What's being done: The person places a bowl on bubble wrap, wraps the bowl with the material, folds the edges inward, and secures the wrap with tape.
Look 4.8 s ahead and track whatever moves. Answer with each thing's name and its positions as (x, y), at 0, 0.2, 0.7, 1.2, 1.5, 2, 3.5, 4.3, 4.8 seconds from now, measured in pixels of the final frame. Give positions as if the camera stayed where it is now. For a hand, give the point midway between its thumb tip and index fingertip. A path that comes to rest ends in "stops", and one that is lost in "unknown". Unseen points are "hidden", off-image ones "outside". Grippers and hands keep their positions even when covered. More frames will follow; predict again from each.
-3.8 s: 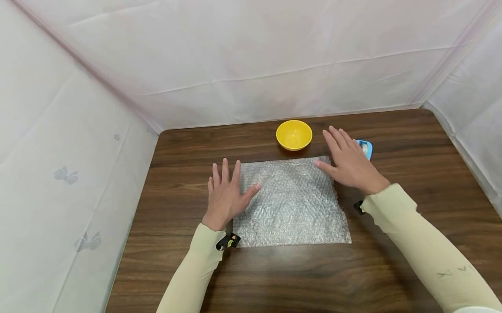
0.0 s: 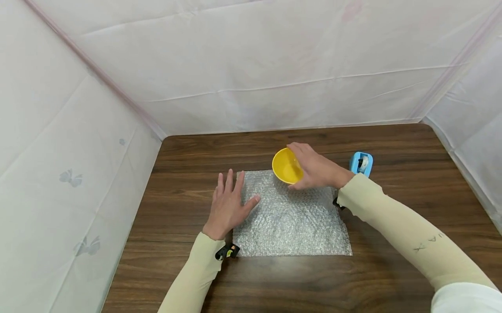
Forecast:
yellow bowl: (289, 166) (287, 174) (280, 188) (278, 193) (280, 195) (280, 197) (282, 197) stops
right hand: (282, 166) (280, 174) (273, 188) (270, 194) (271, 196) (271, 199) (274, 201) (305, 207) (334, 210)

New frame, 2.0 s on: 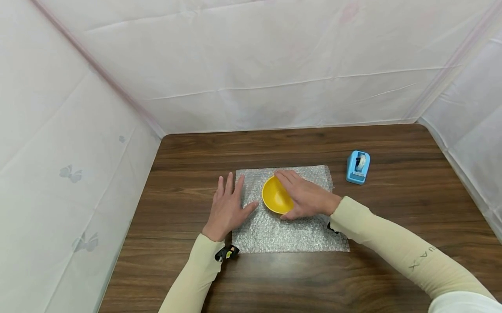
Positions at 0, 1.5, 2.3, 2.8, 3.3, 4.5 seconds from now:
right hand: (271, 196) (274, 199) (304, 205) (332, 207) (322, 209) (315, 194)

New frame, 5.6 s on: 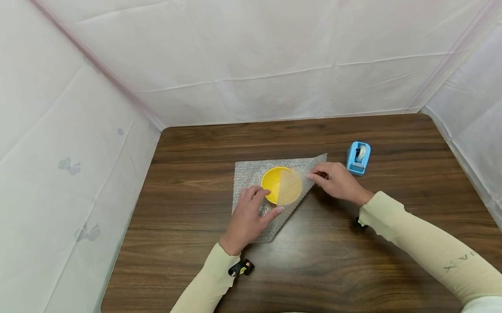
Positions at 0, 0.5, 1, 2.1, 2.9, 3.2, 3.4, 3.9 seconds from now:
left hand: (270, 203) (266, 203) (261, 197) (260, 195) (261, 185) (265, 177) stops
right hand: (303, 178) (301, 176) (298, 175) (274, 167) (272, 175) (269, 178) (268, 179) (269, 175)

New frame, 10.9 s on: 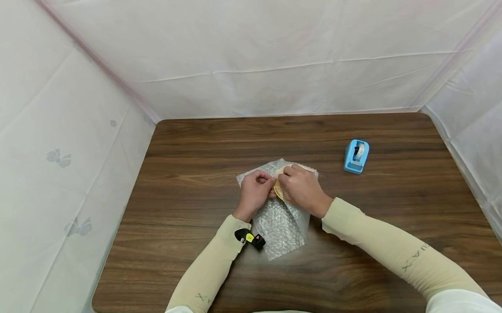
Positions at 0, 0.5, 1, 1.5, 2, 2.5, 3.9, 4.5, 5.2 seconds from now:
yellow bowl: (290, 186) (292, 184) (294, 183) (295, 183) (296, 183) (293, 185) (288, 195) stops
left hand: (268, 180) (268, 181) (268, 180) (268, 181) (269, 182) (269, 183) (267, 182) (268, 181) (258, 178)
right hand: (277, 182) (272, 184) (269, 185) (267, 187) (270, 190) (287, 170) (273, 208) (280, 206) (278, 206)

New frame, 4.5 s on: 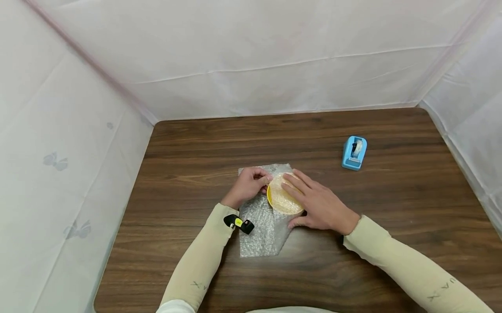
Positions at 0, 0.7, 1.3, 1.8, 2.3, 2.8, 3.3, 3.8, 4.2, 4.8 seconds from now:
left hand: (266, 180) (256, 177) (263, 187) (262, 181) stops

